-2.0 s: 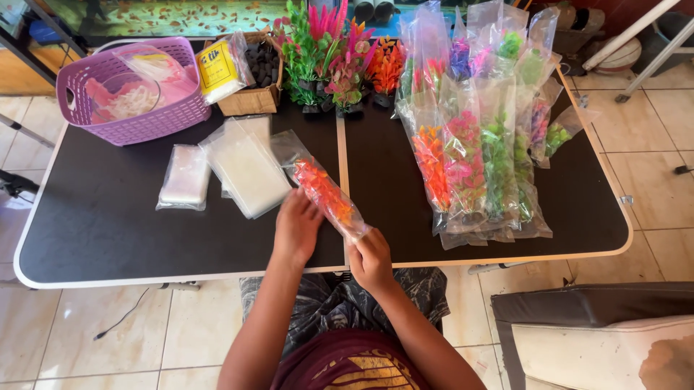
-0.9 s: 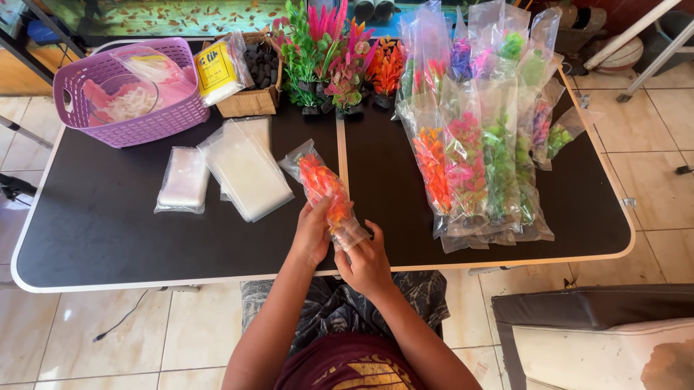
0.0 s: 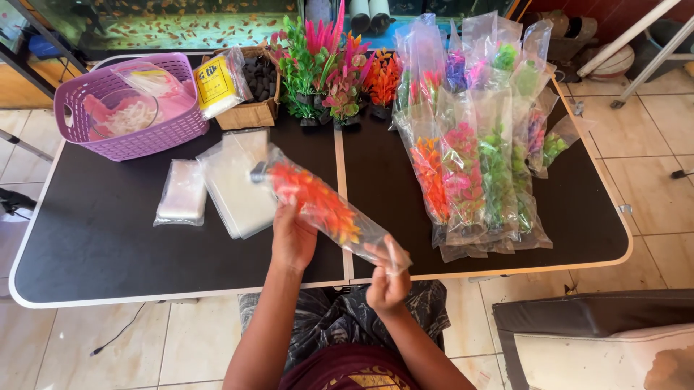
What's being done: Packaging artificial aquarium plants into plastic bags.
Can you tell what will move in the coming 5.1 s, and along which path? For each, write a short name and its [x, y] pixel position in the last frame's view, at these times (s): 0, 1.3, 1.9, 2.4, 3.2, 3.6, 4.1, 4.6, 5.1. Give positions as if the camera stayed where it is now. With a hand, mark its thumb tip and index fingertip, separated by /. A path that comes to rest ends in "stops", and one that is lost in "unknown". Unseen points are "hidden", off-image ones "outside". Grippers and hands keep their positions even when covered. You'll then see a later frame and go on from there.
orange plant in clear bag: [320, 208] [307, 221] [346, 211] [366, 214] [338, 223] [321, 204] [308, 219] [313, 223] [444, 164]
left hand: [296, 196]/[299, 186] [245, 216]/[252, 207] [284, 218]/[286, 214] [317, 247]/[299, 233] [320, 232]/[329, 215] [311, 211]/[304, 196] [275, 192]/[280, 190] [256, 186]/[263, 177] [294, 204]/[297, 192]
right hand: [381, 268]/[375, 256] [398, 229]/[409, 220] [397, 232]/[399, 206] [398, 207]/[403, 195] [348, 246]/[352, 211] [327, 266]/[350, 214] [336, 275]/[333, 240] [357, 274]/[349, 242] [444, 230]/[466, 200]

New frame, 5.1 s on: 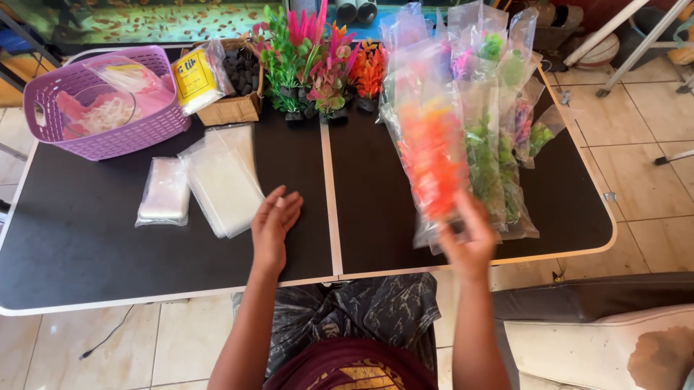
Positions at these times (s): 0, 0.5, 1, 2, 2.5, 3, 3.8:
orange plant in clear bag: [432, 157] [471, 138] stops
long clear plastic bag: hidden hidden hidden [236, 179] [281, 197] [302, 206] [370, 218]
stack of long clear bags: [222, 187] [222, 187] [222, 187] [224, 182] [244, 192] [242, 193] [235, 194]
left hand: [281, 201]/[284, 189] [304, 212]/[300, 195] [316, 218]/[312, 200] [257, 219]/[257, 211] [286, 232]/[292, 235] [286, 230]/[275, 201] [326, 252]/[330, 243]
right hand: [433, 224]/[454, 192] [474, 184]/[491, 156] [387, 203]/[391, 191] [357, 213]/[357, 204] [310, 235]/[317, 216] [335, 221]/[336, 220] [405, 207]/[408, 207]

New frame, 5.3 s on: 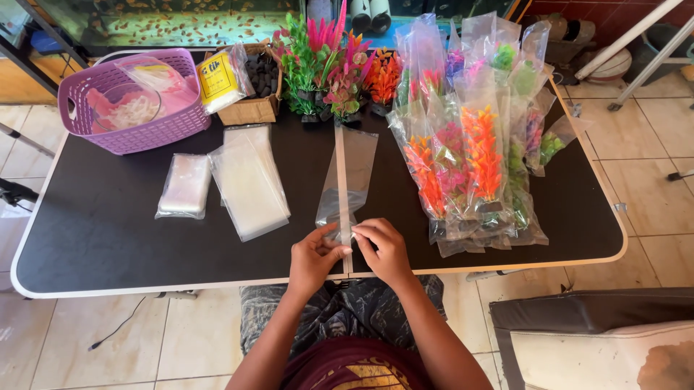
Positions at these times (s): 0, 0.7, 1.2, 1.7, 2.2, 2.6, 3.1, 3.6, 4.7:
long clear plastic bag: [347, 186] [348, 184] [341, 190] [320, 202] [317, 201] [318, 200] [325, 213] [326, 211] [295, 222]
left hand: [349, 251]/[334, 225] [338, 251]/[334, 218] [354, 264]/[350, 221] [320, 220]/[303, 201] [333, 230]/[322, 202] [337, 232]/[322, 202] [317, 216]/[297, 189] [324, 224]/[298, 200] [226, 207]/[199, 199]
right hand: [356, 233]/[351, 230] [356, 238]/[347, 244] [361, 235]/[353, 222] [343, 252]/[345, 236] [342, 251]/[339, 241] [348, 251]/[342, 235] [368, 239]/[355, 228] [360, 245]/[367, 212] [375, 241]/[373, 213]

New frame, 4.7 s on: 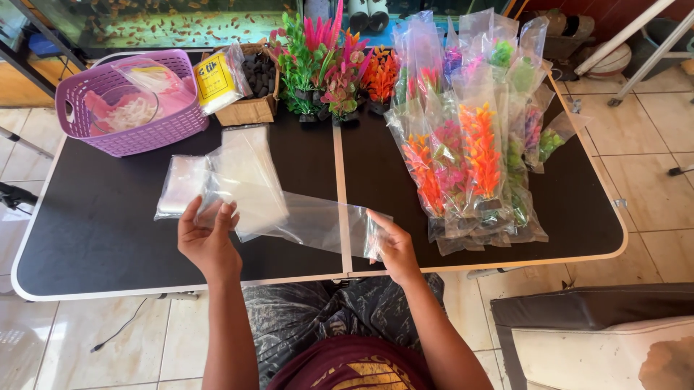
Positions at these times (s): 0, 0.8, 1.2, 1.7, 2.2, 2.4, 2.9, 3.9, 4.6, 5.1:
long clear plastic bag: [295, 220] [292, 229] [286, 225] [290, 232] [310, 200] [296, 195] [291, 191] [277, 173] stops
left hand: [225, 206]/[198, 198] [211, 215]/[202, 204] [206, 216]/[185, 201] [206, 212]/[189, 205] [205, 203]/[183, 199] [288, 215]/[265, 200] [356, 232]/[350, 215] [342, 220]/[339, 209] stops
right hand: [374, 238]/[372, 210] [375, 238]/[370, 210] [371, 246]/[364, 214] [357, 247]/[361, 217] [365, 235]/[375, 203] [359, 238]/[361, 213] [376, 212]/[382, 204] [295, 113]/[311, 113] [290, 104]/[296, 116] [290, 107]/[316, 109]

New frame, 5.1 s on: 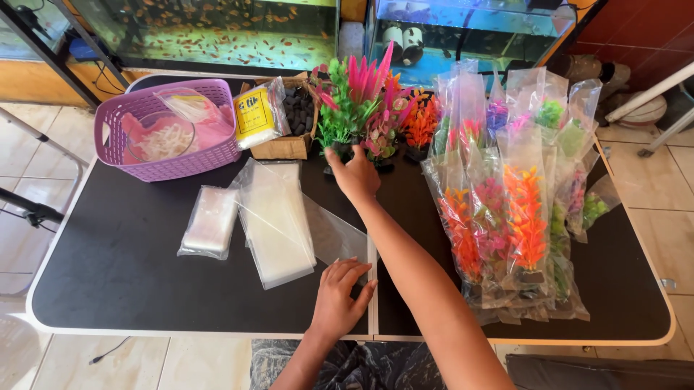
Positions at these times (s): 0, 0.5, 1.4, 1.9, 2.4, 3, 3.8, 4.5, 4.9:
green round-leaf plastic plant: [342, 115] [334, 127] [349, 262] [354, 279] [351, 283] [360, 269] [376, 273] [389, 274] [395, 269]
left hand: [374, 282]/[370, 267] [374, 284]/[370, 268] [371, 280]/[357, 269] [375, 291]/[362, 285] [370, 286]/[357, 286] [367, 282]/[363, 284] [366, 280]/[359, 283] [364, 286]/[366, 283] [374, 290]/[368, 284]
right hand: [327, 150]/[350, 150] [330, 171]/[334, 167] [373, 282]/[368, 273] [376, 282]/[377, 280] [370, 288]/[377, 262] [379, 278]/[376, 272] [386, 278]/[389, 270] [377, 276]/[385, 256] [378, 274]/[389, 258]

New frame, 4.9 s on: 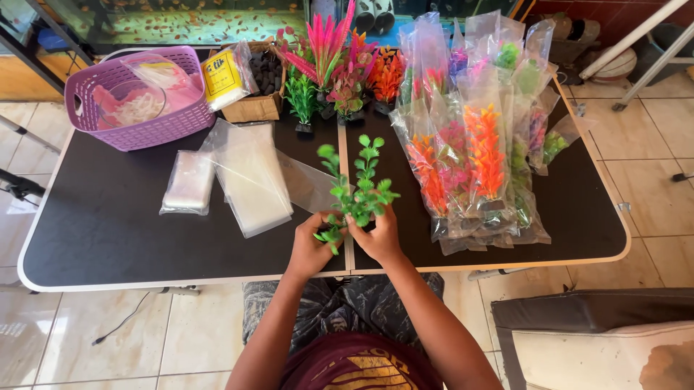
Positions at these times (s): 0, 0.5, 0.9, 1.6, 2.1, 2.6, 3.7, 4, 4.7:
green round-leaf plastic plant: [356, 196] [333, 198] [344, 199] [348, 200] [346, 199] [365, 200] [356, 232] [380, 224] [391, 225]
left hand: [346, 231]/[339, 225] [344, 223]/[339, 225] [339, 223]/[337, 224] [340, 223]/[348, 213] [338, 222]/[349, 207] [325, 225]/[338, 212] [328, 224]/[330, 209] [347, 224]/[330, 203] [335, 217]/[328, 206]
right hand: [348, 215]/[357, 198] [353, 221]/[349, 208] [359, 217]/[357, 212] [355, 229]/[359, 214] [342, 244]/[357, 216] [323, 262]/[328, 218] [351, 247]/[345, 219] [374, 215]/[364, 206] [388, 206]/[382, 197]

